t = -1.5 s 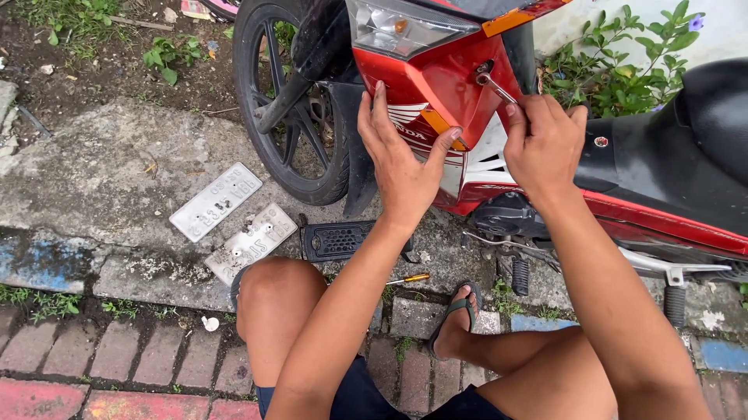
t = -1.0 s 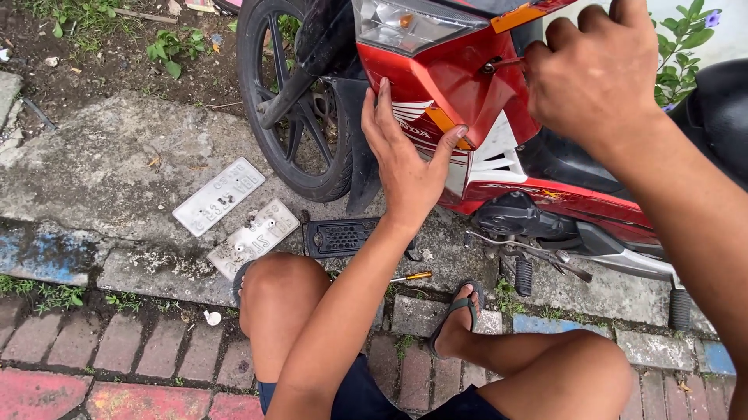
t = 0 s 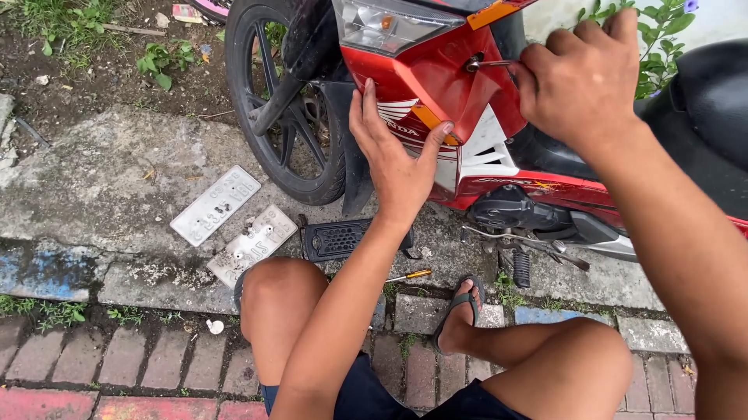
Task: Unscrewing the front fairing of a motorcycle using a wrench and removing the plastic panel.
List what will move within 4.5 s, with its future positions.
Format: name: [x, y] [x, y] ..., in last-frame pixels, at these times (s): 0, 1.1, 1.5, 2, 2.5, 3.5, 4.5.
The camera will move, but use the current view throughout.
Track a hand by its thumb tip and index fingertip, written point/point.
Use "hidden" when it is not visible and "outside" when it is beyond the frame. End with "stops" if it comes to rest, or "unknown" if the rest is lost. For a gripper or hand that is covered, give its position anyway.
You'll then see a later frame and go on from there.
silver ring wrench: [505, 63] [505, 66] [490, 53] [489, 51] [492, 84] [492, 81] [485, 55]
right hand: [517, 60]/[536, 61] [518, 63]/[540, 71] [525, 56]/[527, 59] [512, 50]/[531, 52] [505, 92]/[512, 113] [499, 83]/[508, 106] [522, 56]/[526, 61]

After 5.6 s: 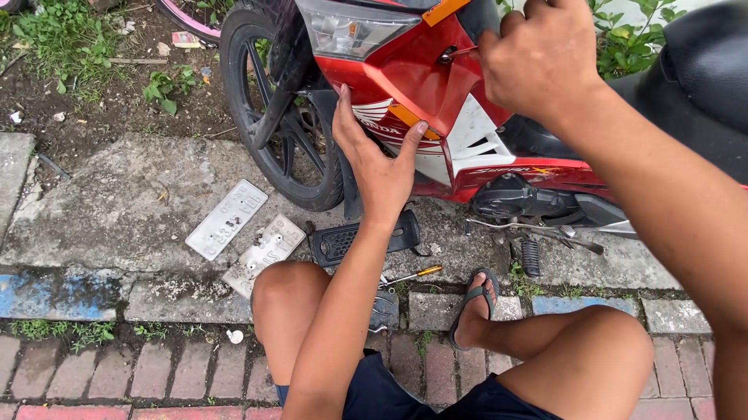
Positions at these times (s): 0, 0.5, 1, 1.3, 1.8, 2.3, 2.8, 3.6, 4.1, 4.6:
silver ring wrench: [471, 50] [465, 72] [472, 53] [464, 47] [465, 73] [474, 50] [473, 53] [522, 170] [524, 152] [543, 145]
left hand: [421, 126]/[344, 92] [421, 127]/[344, 92] [420, 128]/[343, 93] [419, 128]/[343, 94] [421, 127]/[343, 91] [420, 128]/[343, 92] [417, 127]/[341, 92] [453, 105]/[443, 107] [445, 65]/[447, 65] [432, 141]/[384, 117]
right hand: [499, 50]/[509, 56] [474, 79]/[482, 98] [490, 49]/[509, 52] [496, 48]/[506, 55] [472, 78]/[484, 101] [484, 50]/[511, 46] [483, 52]/[507, 52] [525, 172]/[522, 177] [528, 158]/[517, 167] [547, 158]/[540, 150]

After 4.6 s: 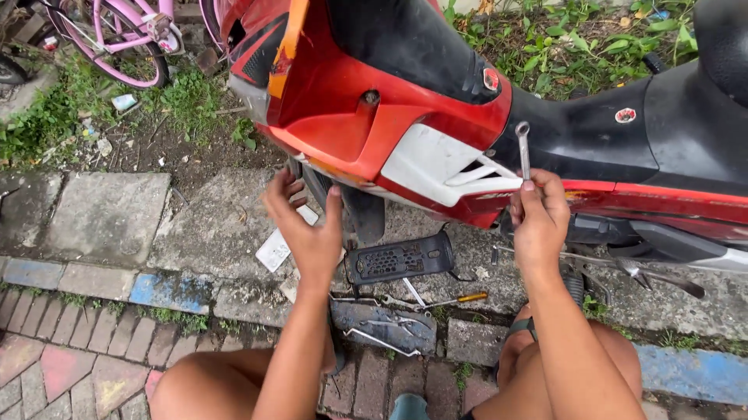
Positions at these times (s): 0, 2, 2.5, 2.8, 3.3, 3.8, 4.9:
silver ring wrench: [525, 167] hidden hidden hidden [658, 186] [668, 197] [653, 227]
left hand: [343, 183]/[295, 165] [353, 165]/[312, 138] [346, 160]/[323, 142] [345, 162]/[325, 145] [329, 194]/[341, 177] [423, 221]/[414, 194] [400, 246]/[400, 232]

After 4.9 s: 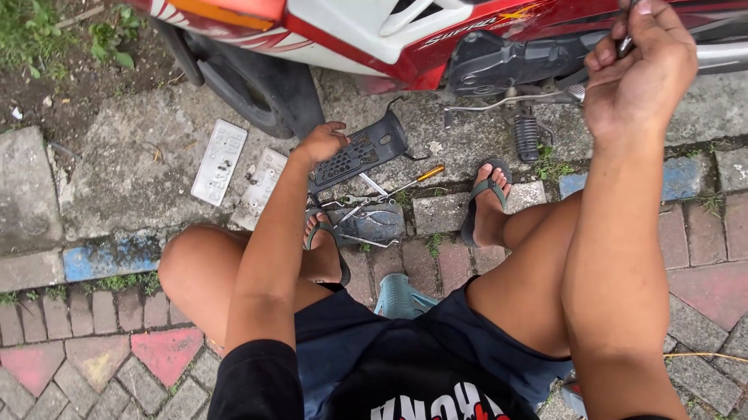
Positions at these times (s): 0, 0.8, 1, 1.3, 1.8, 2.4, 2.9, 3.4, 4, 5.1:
silver ring wrench: [629, 26] [539, 20] [527, 24] [537, 30] [529, 40] [534, 44] [537, 46] [404, 142] [414, 136] hidden
black perforated plastic rack panel: [356, 154] [356, 154] [356, 154] [356, 154] [356, 154] [356, 154] [356, 154] [356, 154] [359, 157] [382, 200]
left hand: [350, 141]/[347, 127] [273, 168]/[267, 143] [273, 162]/[267, 135] [273, 167]/[265, 141] [273, 161]/[267, 134] [272, 162]/[265, 134] [272, 162]/[265, 135] [256, 194]/[247, 172] [226, 218]/[211, 204] [204, 251]/[192, 236]
right hand: [633, 10]/[628, 16] [537, 4]/[535, 12] [528, 9]/[523, 13] [537, 7]/[537, 15] [524, 11]/[523, 18] [524, 13]/[524, 13] [530, 16]/[529, 20] [416, 157]/[416, 162] [399, 151]/[412, 151] [433, 201]/[446, 206]

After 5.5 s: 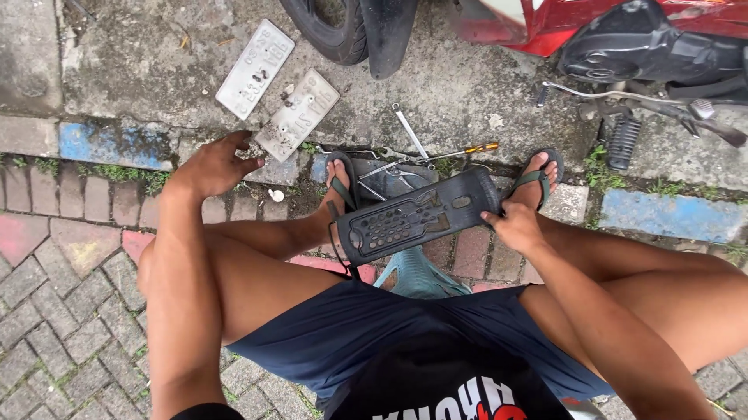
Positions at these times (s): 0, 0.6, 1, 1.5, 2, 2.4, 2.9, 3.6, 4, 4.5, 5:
black perforated plastic rack panel: [417, 217] [424, 219] [423, 225] [426, 230] [437, 231] [434, 240] [429, 237] [430, 239] [429, 238] [432, 227] [447, 172]
left hand: [263, 161]/[249, 137] [315, 204]/[309, 181] [314, 202]/[308, 179] [313, 201]/[306, 177] [319, 199]/[307, 174] [321, 197]/[311, 169] [322, 195]/[314, 169] [323, 193]/[315, 168] [324, 192]/[314, 167] [323, 193]/[315, 168] [333, 191]/[327, 167]
right hand: [483, 215]/[493, 221] [481, 222]/[493, 221] [481, 223]/[491, 219] [484, 223]/[496, 216] [496, 225]/[507, 220] [494, 231]/[505, 229] [488, 232]/[500, 228] [488, 232]/[500, 228] [486, 234]/[501, 226] [492, 223]/[504, 217] [501, 178]/[517, 176]

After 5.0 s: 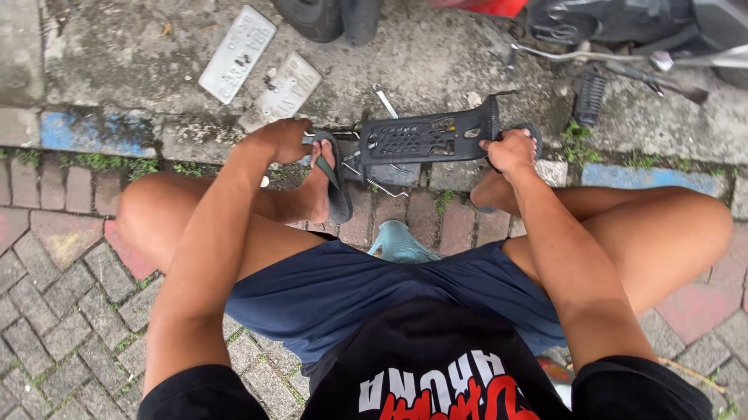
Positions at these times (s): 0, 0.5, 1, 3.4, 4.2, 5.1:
black perforated plastic rack panel: [428, 136] [408, 79] [406, 78] [397, 75] stops
left hand: [313, 148]/[308, 128] [306, 136]/[303, 80] [298, 133]/[307, 88] [489, 1]/outside outside outside
right hand: [481, 142]/[497, 141] [456, 97]/[461, 95] [455, 90]/[469, 85] outside outside outside

